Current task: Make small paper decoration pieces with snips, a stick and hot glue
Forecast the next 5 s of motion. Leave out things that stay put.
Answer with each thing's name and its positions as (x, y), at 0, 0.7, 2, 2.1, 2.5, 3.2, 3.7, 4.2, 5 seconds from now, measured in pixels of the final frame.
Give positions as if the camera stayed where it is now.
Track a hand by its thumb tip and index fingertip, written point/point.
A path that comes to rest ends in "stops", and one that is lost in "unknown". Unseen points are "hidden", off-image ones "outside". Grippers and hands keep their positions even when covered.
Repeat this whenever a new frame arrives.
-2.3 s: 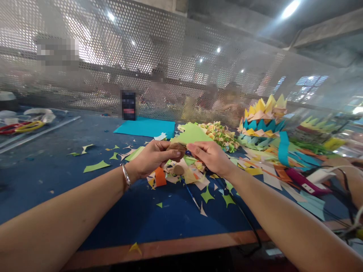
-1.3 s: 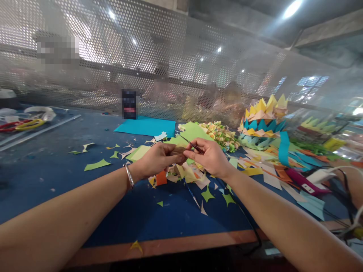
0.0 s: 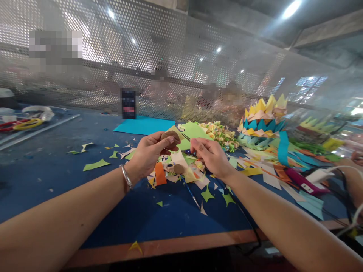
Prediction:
larger brown cardboard disc: (171, 138) (173, 139) (178, 147) (178, 147) (177, 147) stops
left hand: (177, 138)/(177, 140) (178, 140)/(181, 141) (183, 150)/(185, 153) (183, 150)/(184, 154) (182, 151)/(183, 155) (183, 152)/(184, 157) stops
right hand: (191, 141)/(196, 155) (190, 141)/(195, 156) (188, 143)/(199, 158) (188, 143)/(200, 158) (188, 145)/(201, 158) (187, 147)/(203, 157) (187, 147)/(203, 158) (186, 149)/(203, 158) (187, 146)/(202, 157)

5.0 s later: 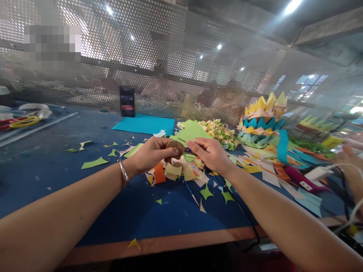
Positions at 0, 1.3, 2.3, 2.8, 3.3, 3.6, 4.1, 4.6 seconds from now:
small metal snips: (185, 142) (191, 149) (192, 148) (188, 158) (188, 156) (190, 152) (194, 146) (199, 142)
larger brown cardboard disc: (175, 148) hidden (143, 152) stops
light blue paper scrap: (159, 134) (159, 134) (159, 134) (159, 134) (163, 132) (161, 120) (166, 122) (160, 139)
right hand: (186, 144)/(201, 155) (183, 152)/(196, 158) (183, 152)/(196, 157) (180, 161)/(196, 164) (180, 159)/(195, 162) (183, 155)/(197, 158) (188, 148)/(198, 153) (191, 145)/(203, 149)

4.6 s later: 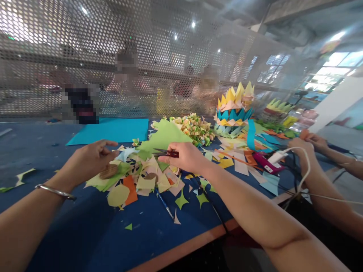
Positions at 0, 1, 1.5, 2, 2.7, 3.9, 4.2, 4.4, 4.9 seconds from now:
small metal snips: (168, 153) (234, 147) (228, 141) (225, 138) (196, 138) (154, 176) (154, 181) (155, 180) (162, 163)
pale pink paper piece: hidden hidden hidden hidden (190, 142) (123, 150) (127, 149) (127, 149) (138, 155)
left hand: (120, 153)/(116, 147) (119, 152)/(118, 153) (119, 153)/(120, 154) (119, 155)/(120, 154) (132, 155)/(134, 157) (133, 153)/(131, 151) (137, 154)/(137, 153) (137, 155)/(137, 154) (145, 160)/(147, 164)
right hand: (159, 159)/(173, 159) (232, 149)/(240, 152) (225, 145)/(231, 148) (228, 143)/(230, 146) (194, 144)/(197, 145) (154, 179)/(148, 172) (155, 185)/(152, 180) (156, 185)/(155, 183) (156, 168)/(161, 169)

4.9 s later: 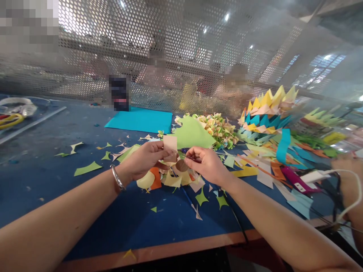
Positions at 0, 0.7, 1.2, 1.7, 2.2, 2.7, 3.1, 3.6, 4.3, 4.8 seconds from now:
small metal snips: (190, 157) (190, 153) (188, 151) (195, 149) (194, 150) (193, 148) (192, 149) (192, 148) (192, 149) (190, 152)
smaller brown cardboard disc: (181, 165) (180, 160) (181, 160) (182, 160) (183, 159) (177, 151) (179, 153) (180, 153) (179, 155) (177, 155)
pale pink paper piece: (170, 146) (178, 148) (179, 147) (181, 146) (184, 145) (175, 136) (178, 137) (178, 137) (180, 139) (181, 143)
left hand: (177, 152)/(177, 155) (178, 152)/(186, 156) (185, 153)/(189, 158) (186, 155)/(190, 151) (188, 159)/(184, 160) (181, 148)/(176, 151) (182, 151)/(178, 151) (184, 152)/(183, 153) (182, 152)/(179, 156) (182, 154)/(179, 158)
right hand: (184, 161)/(188, 163) (185, 156)/(188, 157) (184, 155)/(187, 157) (187, 151)/(190, 156) (186, 153)/(189, 158) (192, 149)/(195, 158) (190, 154)/(196, 163) (192, 151)/(196, 163) (191, 154)/(200, 165) (189, 155)/(199, 166)

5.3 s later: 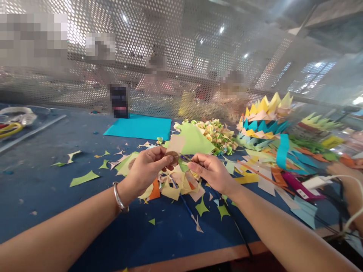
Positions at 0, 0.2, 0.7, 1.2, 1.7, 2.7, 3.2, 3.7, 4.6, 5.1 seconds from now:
smaller brown cardboard disc: (172, 159) (179, 166) (177, 162) (174, 158) (177, 164) (175, 163) (174, 164) (174, 165) (181, 167) (178, 162)
pale pink paper piece: (176, 145) (184, 153) (185, 150) (182, 147) (190, 154) (190, 155) (190, 158) hidden hidden hidden
left hand: (177, 157)/(175, 160) (185, 165)/(183, 168) (182, 159)/(179, 163) (179, 157)/(178, 158) (184, 162)/(184, 167) (183, 164)/(179, 167) (180, 167)/(179, 170) (181, 169)/(179, 171) (186, 167)/(182, 171) (183, 162)/(180, 167)

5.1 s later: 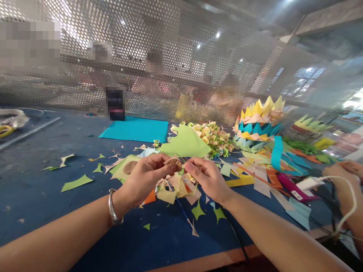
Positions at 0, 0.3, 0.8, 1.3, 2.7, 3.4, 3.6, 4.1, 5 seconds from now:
small metal snips: (185, 162) (184, 165) (185, 165) (184, 165) (184, 166) (183, 168) (183, 168) (186, 165) (192, 165)
smaller brown cardboard disc: (174, 165) (174, 167) (175, 167) (174, 167) (173, 167) (173, 171) (172, 172) (172, 172) (178, 169)
left hand: (178, 165)/(176, 170) (180, 168)/(177, 174) (180, 170)/(177, 174) (178, 169)/(176, 173) (178, 170)/(179, 175) (176, 175)/(180, 177) (176, 176)/(178, 181) (177, 174)/(180, 176) (182, 172)/(180, 176)
right hand: (185, 166)/(191, 176) (183, 168)/(189, 180) (185, 168)/(193, 181) (185, 168)/(194, 182) (185, 168)/(198, 180) (184, 173)/(198, 182) (184, 172)/(198, 182) (184, 172)/(194, 177) (183, 170)/(188, 173)

